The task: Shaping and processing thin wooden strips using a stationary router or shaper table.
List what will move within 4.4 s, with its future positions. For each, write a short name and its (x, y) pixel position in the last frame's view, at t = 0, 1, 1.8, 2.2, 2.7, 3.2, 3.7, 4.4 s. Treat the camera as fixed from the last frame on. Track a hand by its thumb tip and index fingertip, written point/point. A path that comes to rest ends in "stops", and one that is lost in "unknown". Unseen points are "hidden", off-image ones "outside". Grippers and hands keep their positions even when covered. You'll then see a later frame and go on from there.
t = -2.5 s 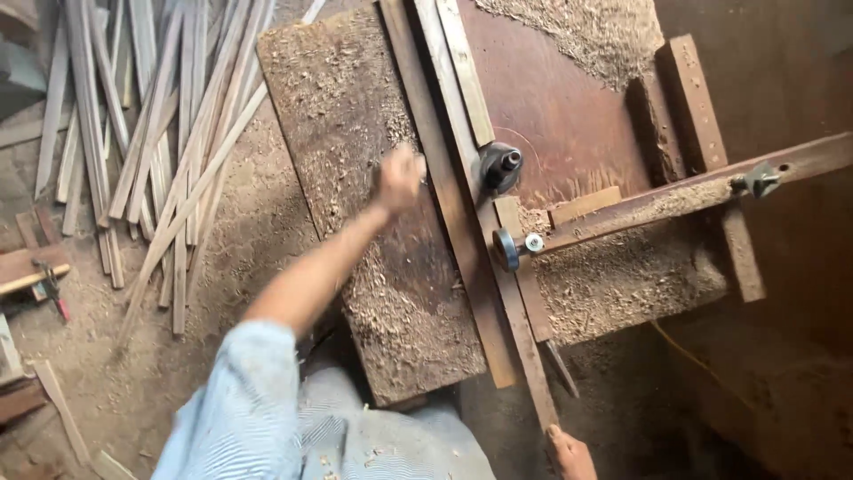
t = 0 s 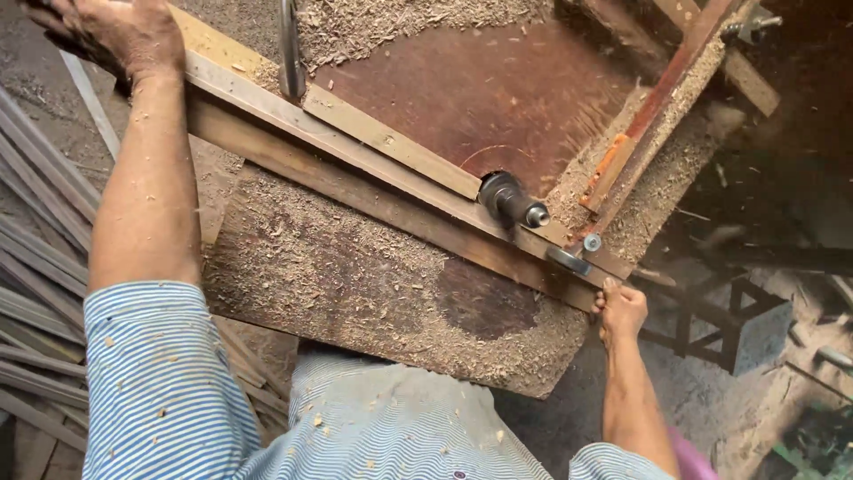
shorter thin wooden strip: (333, 144) (336, 151) (284, 124) (271, 118) (256, 113) (269, 124) (263, 126) (248, 117)
left hand: outside (340, 79)/(290, 91) (258, 27)/(206, 44) (218, 19)/(177, 33) (193, 97)/(155, 51) (129, 56)/(79, 2) (119, 48)/(82, 44) (45, 13)/(7, 8)
right hand: (608, 280)/(610, 289) (596, 289)/(594, 290) (562, 270)/(561, 273) (556, 272)/(555, 266) (379, 223)/(373, 225) (386, 172)/(370, 177) (386, 180)/(370, 188) (343, 156)/(325, 166)

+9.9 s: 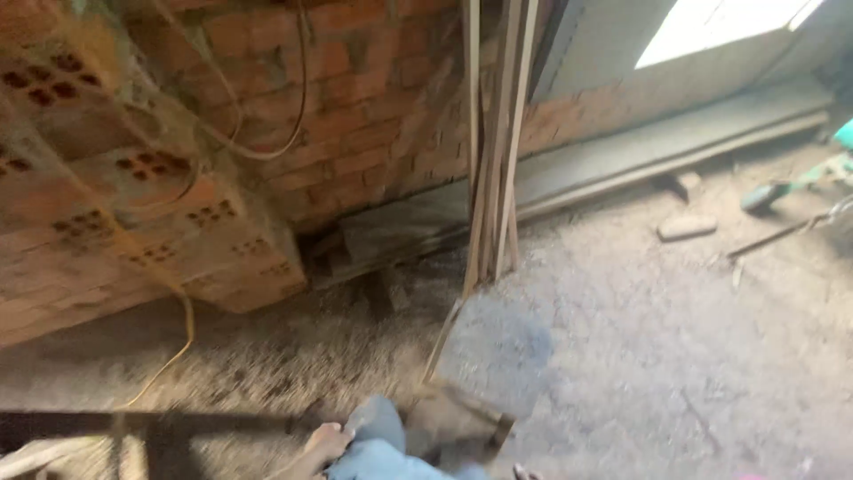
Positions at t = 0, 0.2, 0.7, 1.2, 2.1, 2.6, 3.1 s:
long pale wooden strip with a jagged end: (472, 107) (472, 107) (467, 65) (405, 112) (374, 339) outside outside
left hand: (355, 427)/(345, 436) (389, 350)/(376, 350) (477, 82)/(459, 80) (430, 120)/(432, 125) (370, 397)/(363, 395) unknown

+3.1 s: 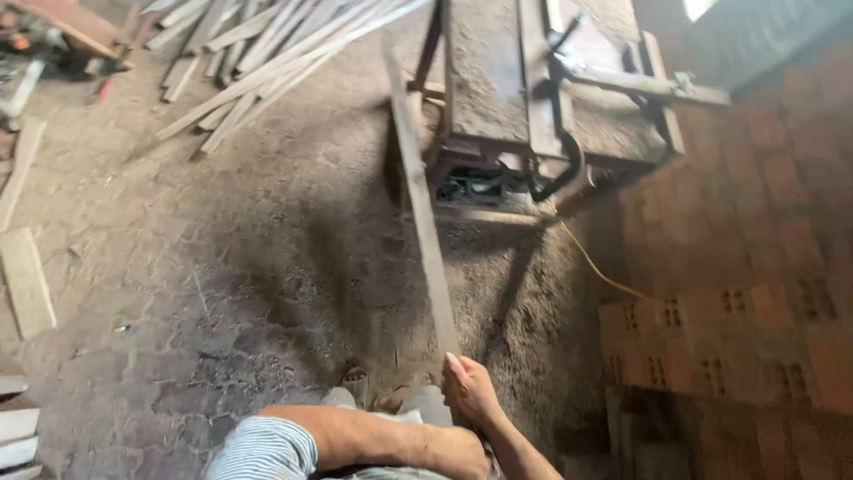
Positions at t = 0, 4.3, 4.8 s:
long pale wooden strip with a jagged end: (440, 307) (555, 166) (560, 143)
left hand: (466, 477)/(463, 471) (556, 132)/(546, 119) (560, 112)/(558, 111)

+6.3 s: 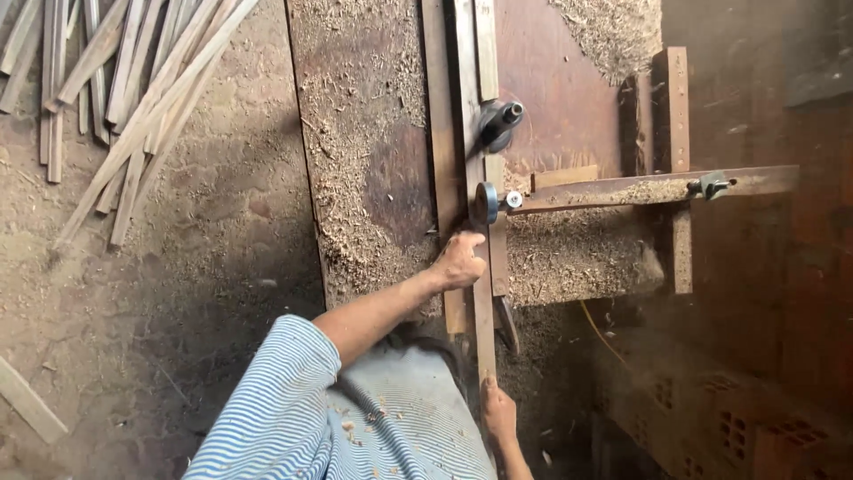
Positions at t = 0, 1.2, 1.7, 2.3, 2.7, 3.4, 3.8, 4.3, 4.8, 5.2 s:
long pale wooden strip with a jagged end: (480, 260) (465, 253) (452, 247) (464, 187) (469, 210) (458, 203) (455, 154) (446, 90) (452, 54) (453, 102)
left hand: (473, 260)/(466, 255) (486, 28)/(453, 2) outside outside outside outside outside outside outside (487, 7)/outside

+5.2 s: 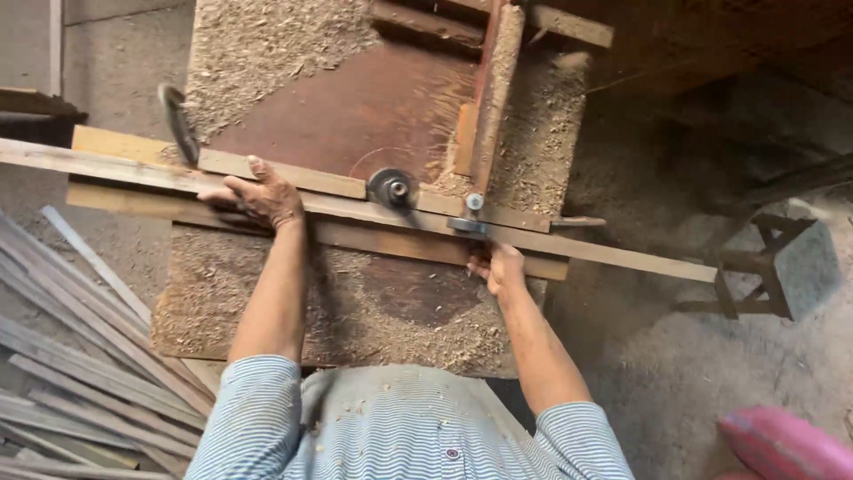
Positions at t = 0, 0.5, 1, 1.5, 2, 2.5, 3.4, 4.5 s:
long pale wooden strip with a jagged end: (340, 208) (329, 209) (289, 199) (271, 197) (268, 197) (266, 202) (189, 179) (116, 175)
left hand: (256, 157)/(218, 177) (243, 146)/(212, 172) (180, 132)/(132, 157) (153, 123)/(113, 152) (265, 157)/(249, 178) (255, 143)/(196, 168) (153, 125)/(116, 149) (83, 209)/(67, 195)
right hand: (496, 241)/(488, 240) (559, 253)/(550, 260) (518, 242)/(510, 251) (498, 241)/(488, 243) (526, 242)/(515, 248) (548, 249)/(538, 259) (501, 236)/(491, 242) (325, 202)/(324, 214)

